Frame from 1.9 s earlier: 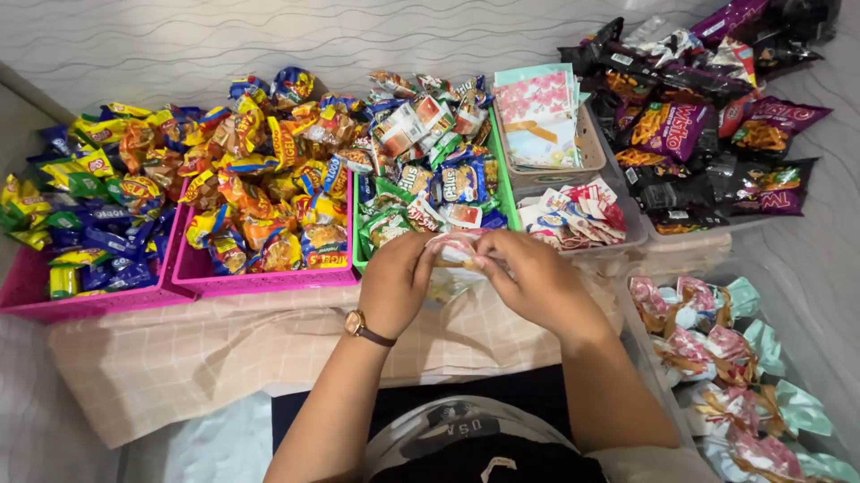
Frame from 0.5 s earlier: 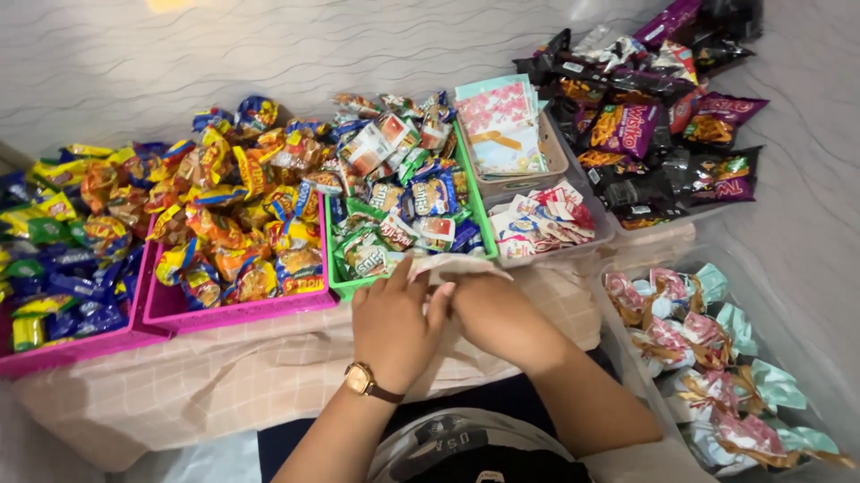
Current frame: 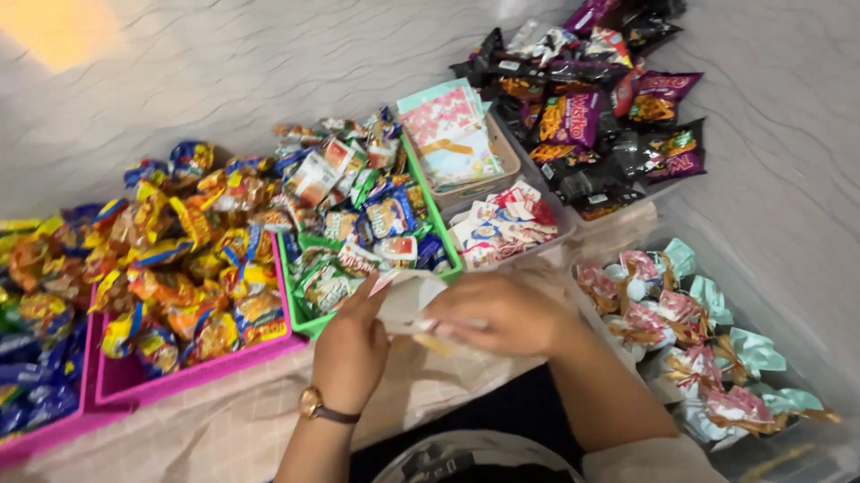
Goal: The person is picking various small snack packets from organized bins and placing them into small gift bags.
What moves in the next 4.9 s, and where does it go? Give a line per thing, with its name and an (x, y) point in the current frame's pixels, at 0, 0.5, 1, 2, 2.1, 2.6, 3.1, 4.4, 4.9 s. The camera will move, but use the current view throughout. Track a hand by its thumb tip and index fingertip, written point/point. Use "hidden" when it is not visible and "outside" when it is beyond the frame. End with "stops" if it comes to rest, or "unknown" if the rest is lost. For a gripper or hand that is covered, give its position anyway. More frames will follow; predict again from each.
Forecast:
pink floral gift bag with gold ribbon: (410, 301) (420, 281) (422, 279) (424, 269) (429, 273) (386, 280) (365, 291) (348, 279) (340, 304)
purple and black Twistko packet: (589, 182) (589, 182) (566, 166) (544, 206) (523, 230) (440, 255) (420, 269) (417, 281) (410, 302)
left hand: (370, 330)/(387, 291) (384, 303)/(403, 259) (397, 296)/(403, 249) (419, 293)/(393, 232) (425, 298)/(397, 235) (427, 317)/(397, 249) (424, 319)/(386, 250) (412, 332)/(388, 252) (410, 346)/(400, 264)
right hand: (445, 329)/(427, 318) (609, 171)/(629, 174) (559, 195)/(597, 134) (536, 236)/(532, 194) (511, 302)/(530, 275) (424, 301)/(458, 227) (438, 296)/(459, 238) (421, 322)/(425, 254) (438, 333)/(421, 275)

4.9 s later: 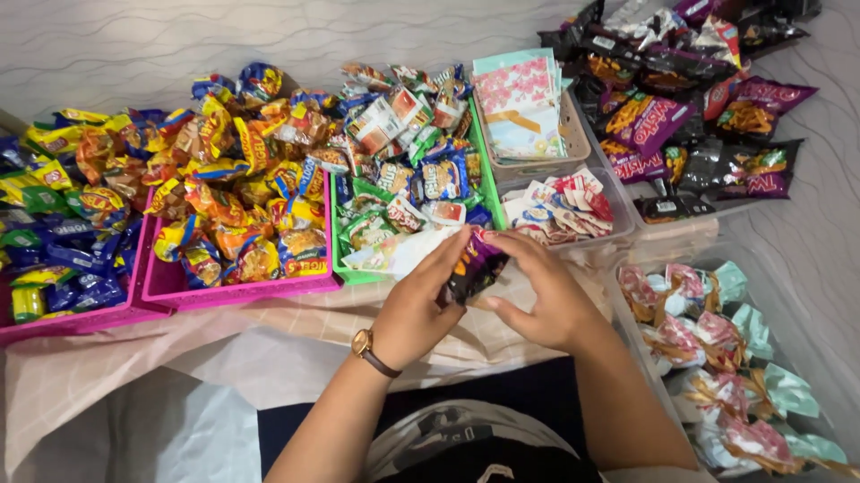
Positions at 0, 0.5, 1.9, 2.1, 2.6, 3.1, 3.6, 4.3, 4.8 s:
pink floral gift bag with gold ribbon: (400, 254) (427, 239) (452, 233) (449, 231) (434, 216) (426, 224) (428, 214) (454, 226) (455, 235)
purple and black Twistko packet: (473, 266) (477, 256) (464, 258) (460, 263) (461, 252) (455, 250) (461, 247) hidden hidden
left hand: (459, 309)/(468, 226) (448, 290)/(471, 255) (432, 284)/(451, 246) (429, 292)/(440, 250) (449, 278)/(447, 250) (445, 291)/(450, 239) (442, 284)/(453, 242) (464, 296)/(482, 237) (458, 301)/(485, 252)
right hand: (488, 303)/(484, 242) (511, 268)/(500, 237) (499, 270)/(477, 242) (501, 271)/(481, 256) (475, 281)/(471, 239) (467, 269)/(463, 238) (465, 269)/(472, 241) (473, 282)/(454, 268) (479, 304)/(460, 292)

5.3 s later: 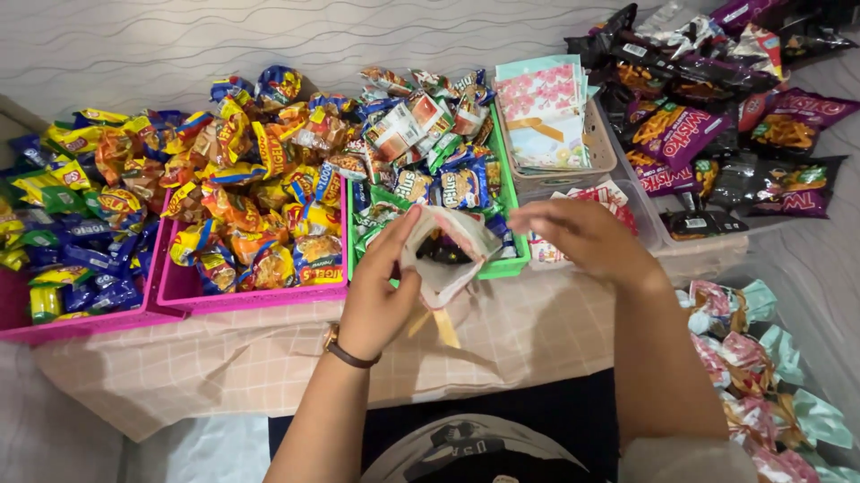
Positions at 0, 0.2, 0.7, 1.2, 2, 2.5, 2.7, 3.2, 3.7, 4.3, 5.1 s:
pink floral gift bag with gold ribbon: (447, 255) (446, 253) (469, 253) (471, 259) (465, 253) (459, 244) (464, 249) (459, 248) (459, 249) (461, 257) (398, 254)
purple and black Twistko packet: (443, 248) (447, 248) (461, 233) (466, 241) hidden hidden hidden hidden hidden hidden (393, 240)
blue Pilus snack packet: (461, 186) (461, 186) (449, 197) (517, 189) (471, 268) (474, 293) (474, 300) (470, 289) (465, 275) (461, 268) (381, 273)
left hand: (408, 276)/(419, 211) (411, 273)/(424, 213) (449, 282)/(455, 215) (454, 287)/(461, 214) (449, 299)/(460, 230) (463, 312)/(477, 244) (465, 319)/(484, 251) (470, 322)/(500, 256) (445, 307)/(457, 240) (433, 299)/(450, 258) (379, 289)/(383, 250)
right hand: (534, 225)/(513, 218) (494, 205)/(484, 195) (458, 213)/(456, 178) (527, 211)/(549, 172) (492, 273)/(481, 268) (477, 307)/(470, 296) (494, 294)/(493, 305) (465, 292)/(468, 288) (485, 308)/(478, 303) (499, 289)/(484, 254) (440, 272)/(418, 199)

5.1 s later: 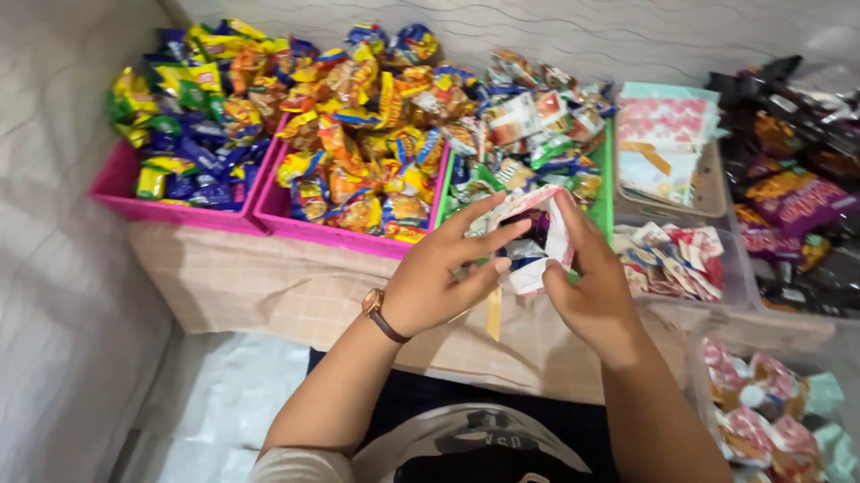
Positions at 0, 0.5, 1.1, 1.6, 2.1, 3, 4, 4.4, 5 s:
pink floral gift bag with gold ribbon: (527, 239) (389, 193) (352, 196) (365, 198) (395, 222) (381, 225) (379, 233) (393, 223) (392, 218)
purple and black Twistko packet: (527, 224) (383, 184) (347, 186) (364, 191) hidden hidden hidden hidden hidden
blue Pilus snack packet: (524, 251) (394, 211) (358, 213) (366, 216) hidden hidden hidden hidden hidden
orange Tigeres snack packet: (337, 144) (337, 144) (339, 129) (394, 110) (402, 166) (370, 204) (379, 231) (396, 224) (393, 219)
left hand: (505, 267)/(527, 231) (343, 212)/(360, 155) (326, 208)/(322, 154) (338, 215)/(341, 148) (366, 225)/(380, 166) (371, 231)/(371, 156) (366, 241)/(371, 170) (382, 255)/(383, 182) (383, 257)/(377, 181)
right hand: (554, 269)/(558, 192) (444, 172)/(433, 126) (349, 157)/(344, 136) (401, 122)/(408, 105) (424, 186)/(440, 136) (398, 191)/(383, 188) (385, 217)/(387, 219) (416, 232)/(414, 203) (416, 243)/(417, 196)

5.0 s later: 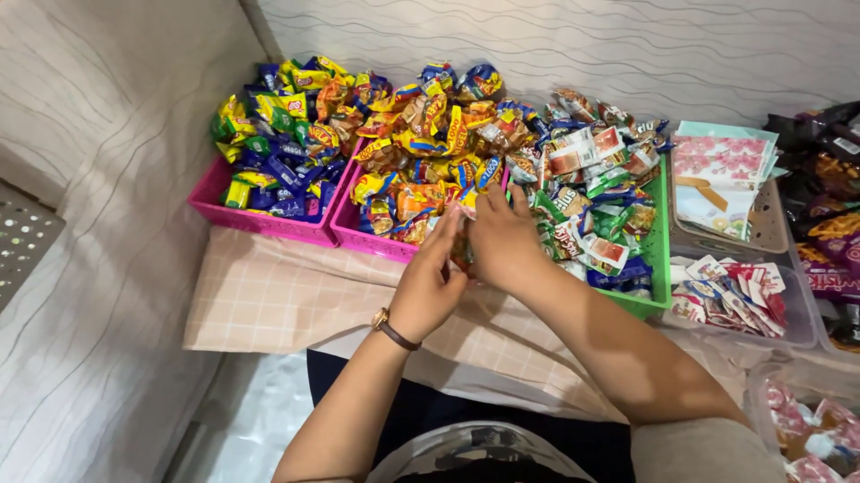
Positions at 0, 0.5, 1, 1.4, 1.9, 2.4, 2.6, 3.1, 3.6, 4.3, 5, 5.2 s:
pink floral gift bag with gold ribbon: (462, 241) (463, 230) (464, 238) (468, 224) (459, 199) (456, 203) (455, 199) (456, 199) (438, 202) (434, 235) (452, 233) (451, 238)
orange Tigeres snack packet: (461, 244) (458, 237) (460, 238) (464, 229) (458, 194) (456, 202) (455, 199) (456, 198) (436, 201) (432, 235) (453, 233) (452, 243)
small dark blue candy packet: hidden hidden hidden hidden hidden hidden hidden hidden (296, 175) (416, 201) (461, 254) (462, 261)
yellow and blue snack packet: (322, 141) (322, 141) (322, 141) (322, 141) (322, 141) (333, 145) (343, 138) (397, 179) stops
left hand: (455, 274)/(458, 206) (442, 260)/(445, 193) (438, 261)/(450, 198) (436, 225)/(427, 166) (294, 200)/(290, 188) (351, 161)/(313, 126) (357, 154)/(335, 132) (329, 159)/(296, 138) (307, 186)/(299, 173) (402, 213)/(398, 193) (435, 256)/(444, 256) (440, 262)/(443, 263)
right hand: (479, 268)/(484, 225) (473, 254)/(474, 238) (499, 244)/(471, 219) (494, 247)/(485, 186) (478, 221)/(476, 154) (474, 228)/(473, 167) (470, 227)/(470, 166) (472, 228)/(471, 165) (460, 233)/(456, 166) (450, 253)/(442, 186) (478, 272)/(461, 206) (475, 276)/(459, 213)

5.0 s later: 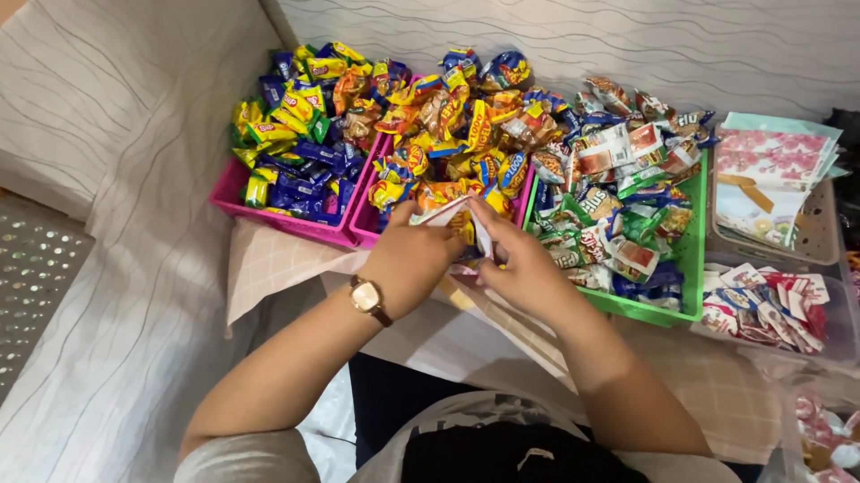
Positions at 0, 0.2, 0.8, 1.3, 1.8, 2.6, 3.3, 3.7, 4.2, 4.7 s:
pink floral gift bag with gold ribbon: (460, 228) (458, 233) (465, 230) (475, 232) (462, 228) (500, 223) (623, 250) (662, 239) (659, 234) (645, 245)
small dark blue candy packet: (469, 251) (470, 257) (476, 244) (475, 237) (472, 218) hidden hidden hidden hidden hidden
left hand: (441, 253)/(451, 253) (447, 257)/(451, 258) (473, 278)/(462, 244) (446, 266)/(447, 242) (420, 221)/(426, 195) (484, 227)/(478, 226) (591, 224)/(588, 222) (637, 220)/(631, 217) (620, 268)/(619, 269) (632, 264)/(648, 270)
right hand: (487, 269)/(470, 199) (484, 274)/(468, 207) (491, 266)/(470, 198) (510, 254)/(482, 200) (494, 235)/(502, 230) (538, 206)/(539, 195) (676, 254)/(688, 252) (658, 240)/(665, 240) (664, 266)/(671, 260) (648, 313)/(638, 310)

